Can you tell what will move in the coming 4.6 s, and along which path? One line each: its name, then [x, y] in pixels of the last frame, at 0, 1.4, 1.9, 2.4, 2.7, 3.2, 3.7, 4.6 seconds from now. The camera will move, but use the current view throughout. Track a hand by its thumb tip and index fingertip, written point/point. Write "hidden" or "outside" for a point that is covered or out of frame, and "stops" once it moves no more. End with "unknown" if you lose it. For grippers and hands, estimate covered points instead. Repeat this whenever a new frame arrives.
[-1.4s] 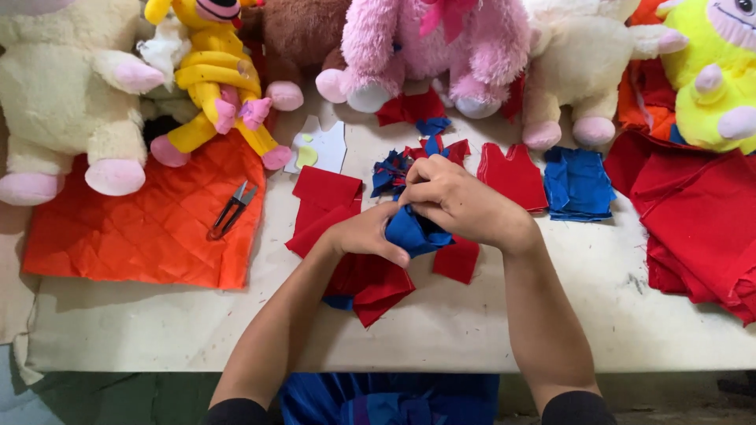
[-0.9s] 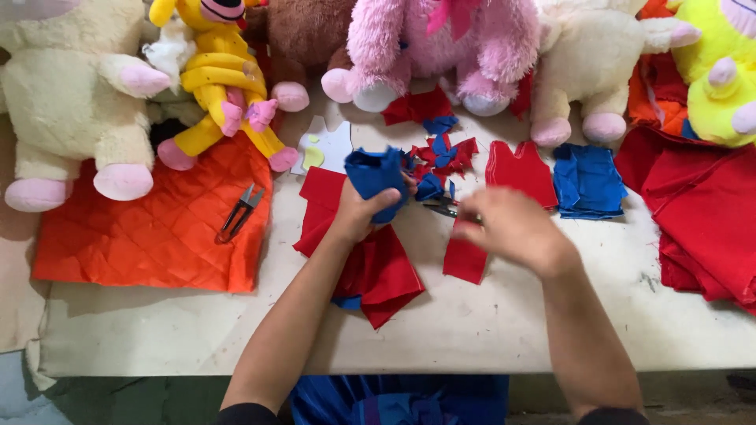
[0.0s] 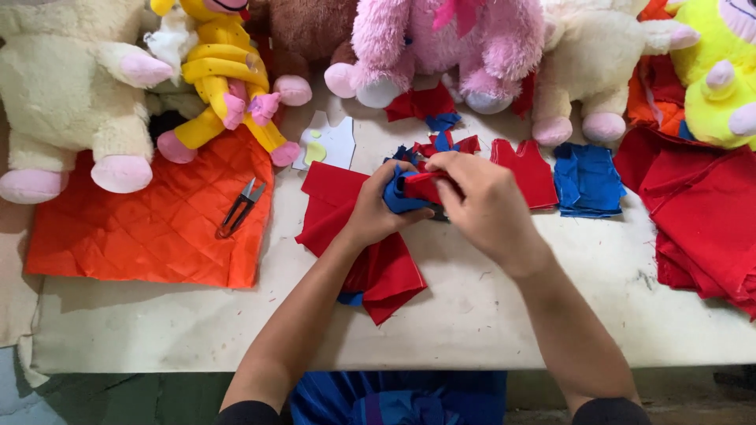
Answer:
blue fabric pouch: [402, 191] [401, 174] [393, 181] [397, 184] [402, 185] [404, 186] [403, 183] [348, 146]
red and blue fabric scrap: [423, 106] [419, 89] [422, 170] [412, 189] [418, 183] hidden hidden hidden
left hand: [431, 215]/[418, 174] [421, 192]/[404, 156] [428, 206]/[413, 167] [426, 212]/[417, 176] [427, 210]/[416, 176] [424, 203]/[414, 161] [419, 202]/[411, 151] [380, 148]/[353, 133]
right hand: [438, 177]/[422, 169] [431, 99]/[431, 96] [422, 161]/[416, 155] [429, 187]/[423, 184] [422, 183]/[414, 157] [428, 179]/[412, 163] [425, 182]/[410, 158] [404, 179]/[409, 131]

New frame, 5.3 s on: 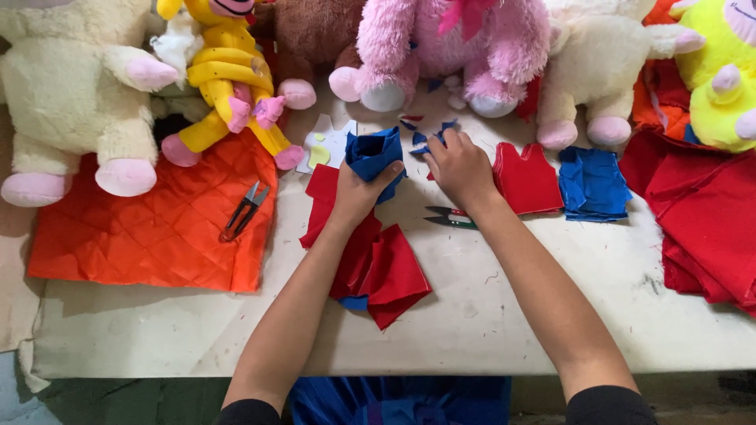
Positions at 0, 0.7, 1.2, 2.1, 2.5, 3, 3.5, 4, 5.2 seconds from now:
blue fabric pouch: [373, 157] [387, 174] [396, 176] [401, 173] [394, 170] [398, 174] [398, 183] [375, 152] [340, 130]
bunch of small red and blue fabric clippings: [432, 144] [423, 152] [414, 159] hidden hidden [423, 159] stops
left hand: [402, 166]/[378, 142] [417, 193]/[406, 154] [421, 195]/[407, 157] [421, 193]/[407, 160] [414, 186]/[397, 155] [415, 189]/[406, 160] [411, 199]/[410, 166] [405, 173]/[380, 140] [351, 146]/[357, 134]
right hand: [424, 155]/[431, 142] [405, 170]/[419, 175] [423, 185]/[420, 183] [405, 170]/[391, 149] [388, 187]/[379, 136] [408, 176]/[393, 144] [382, 213]/[406, 190] [450, 180]/[459, 149] [419, 179]/[421, 155]

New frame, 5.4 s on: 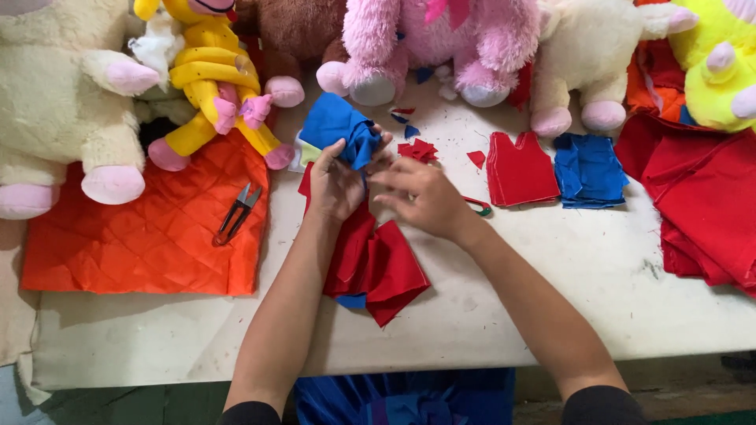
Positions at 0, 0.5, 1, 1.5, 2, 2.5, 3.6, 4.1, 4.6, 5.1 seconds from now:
blue fabric pouch: [341, 130] [355, 135] [360, 141] [337, 137] [341, 136] [345, 138] [352, 139] [348, 128] stops
bunch of small red and blue fabric clippings: [417, 151] [417, 151] [417, 151] [417, 151] [417, 151] [417, 151] [417, 151] [417, 151] [405, 161] [415, 164]
red and green thread snips: [470, 205] [470, 205] [478, 205] [482, 205] [448, 237] stops
left hand: [345, 127]/[365, 121] [347, 136]/[367, 139] [368, 155]/[361, 139] [353, 143]/[338, 130] [352, 155]/[338, 139] [356, 161]/[341, 140] [360, 150]/[343, 133] [363, 141]/[343, 123] [366, 154]/[349, 125] [367, 157]/[351, 129]
right hand: [371, 198]/[370, 185] [381, 167]/[386, 152] [410, 161]/[408, 132] [404, 179]/[399, 181] [442, 207]/[441, 204] [435, 124]/[432, 127] [412, 90]/[415, 94] [430, 174]/[434, 160] [398, 145]/[398, 133] [421, 189]/[404, 153]

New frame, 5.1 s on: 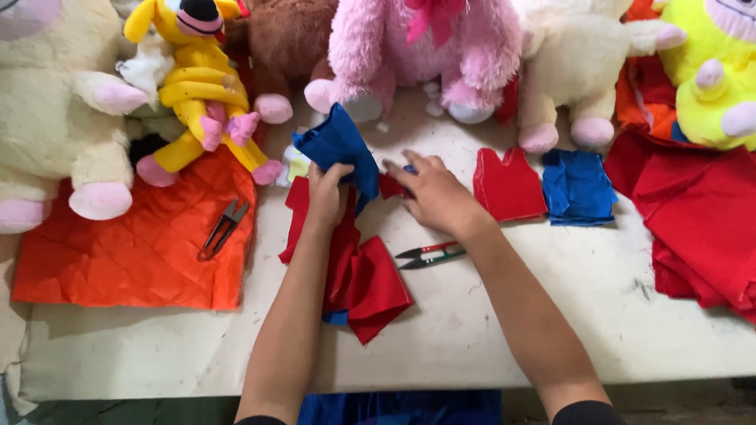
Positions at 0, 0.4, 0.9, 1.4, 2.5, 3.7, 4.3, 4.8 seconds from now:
blue fabric pouch: [340, 146] [343, 149] [365, 159] [388, 184] [385, 178] [388, 175] [327, 152] [327, 147]
bunch of small red and blue fabric clippings: [396, 182] [406, 196] [425, 172] hidden [393, 174] [387, 172] hidden hidden
left hand: [354, 172]/[339, 144] [356, 175]/[340, 145] [394, 185]/[369, 145] [402, 203]/[403, 161] [406, 200]/[399, 159] [400, 197]/[393, 159] [363, 162]/[339, 144] [360, 160]/[330, 131]
right hand: [406, 205]/[390, 168] [408, 207]/[405, 208] [430, 171]/[418, 171] [407, 194]/[399, 189] [399, 168]/[392, 164] [418, 178]/[399, 183] [439, 130]/[410, 118] [425, 190]/[421, 184]

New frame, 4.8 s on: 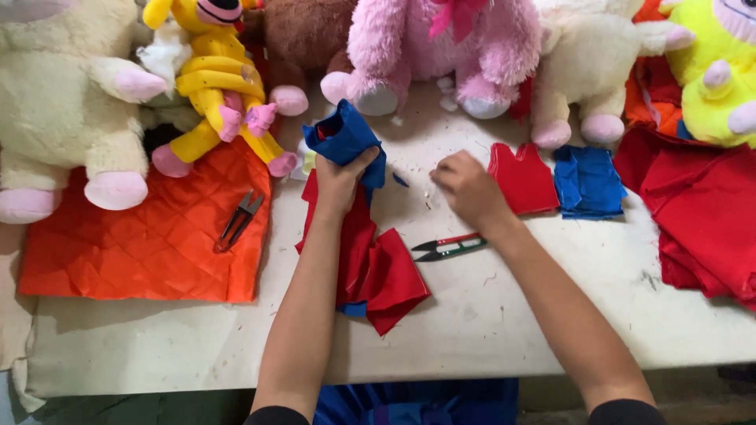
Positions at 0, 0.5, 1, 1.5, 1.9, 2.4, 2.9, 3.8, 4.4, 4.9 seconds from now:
blue fabric pouch: [345, 139] [356, 145] [362, 148] [384, 172] [390, 164] [393, 165] [360, 143] [373, 142] [385, 140] [431, 117]
left hand: [377, 153]/[348, 123] [387, 158]/[360, 126] [391, 163]/[366, 133] [406, 192]/[401, 151] [405, 187]/[397, 148] [414, 184]/[398, 147] [376, 138]/[367, 134] [390, 144]/[390, 134] [402, 164]/[370, 126] [396, 177]/[375, 117]
right hand: [437, 184]/[433, 178] [412, 186]/[410, 176] [426, 160]/[415, 167] [397, 159]/[383, 166] [420, 165]/[399, 168] [442, 155]/[397, 151] [391, 169]/[387, 150] [393, 166]/[393, 123] [414, 187]/[398, 121] [421, 143]/[436, 111]

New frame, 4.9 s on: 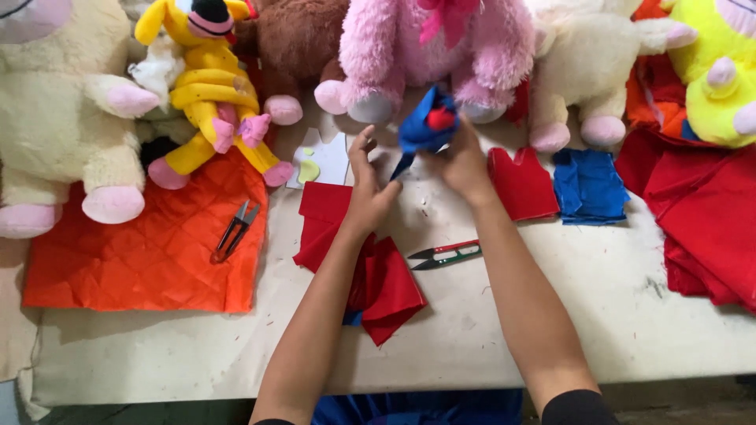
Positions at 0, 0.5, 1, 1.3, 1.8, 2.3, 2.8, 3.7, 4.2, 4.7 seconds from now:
blue fabric pouch: [428, 124] [420, 101] stops
long red fabric strip: [364, 264] [364, 264] [364, 264] [361, 261] [378, 253] [393, 248] [376, 273] [392, 282] stops
red and green thread snips: [448, 254] [448, 254] [448, 254] [442, 260] [458, 224] stops
small blue fabric scrap: [352, 319] [352, 319] [352, 319] [352, 319] [369, 290] [450, 248] [450, 248] [450, 248] [450, 248] hidden
small square red fabric scrap: hidden hidden hidden hidden hidden hidden [368, 225] [430, 213] [431, 91] [422, 83]
left hand: [394, 184]/[372, 125] [398, 175]/[377, 128] [391, 173]/[379, 133] [374, 206]/[375, 174] [376, 202]/[367, 192] [342, 163]/[337, 195] [320, 219]/[329, 205] [426, 215]/[428, 189] [393, 188]/[390, 169] [413, 208]/[418, 207]
right hand: [419, 150]/[434, 117] [409, 124]/[431, 92] [413, 111]/[435, 82] [441, 242]/[443, 226] [388, 280]/[396, 235] [453, 205]/[442, 207] [443, 226]/[440, 225] [433, 217]/[433, 215] [436, 86]/[443, 69] [430, 100]/[425, 107]

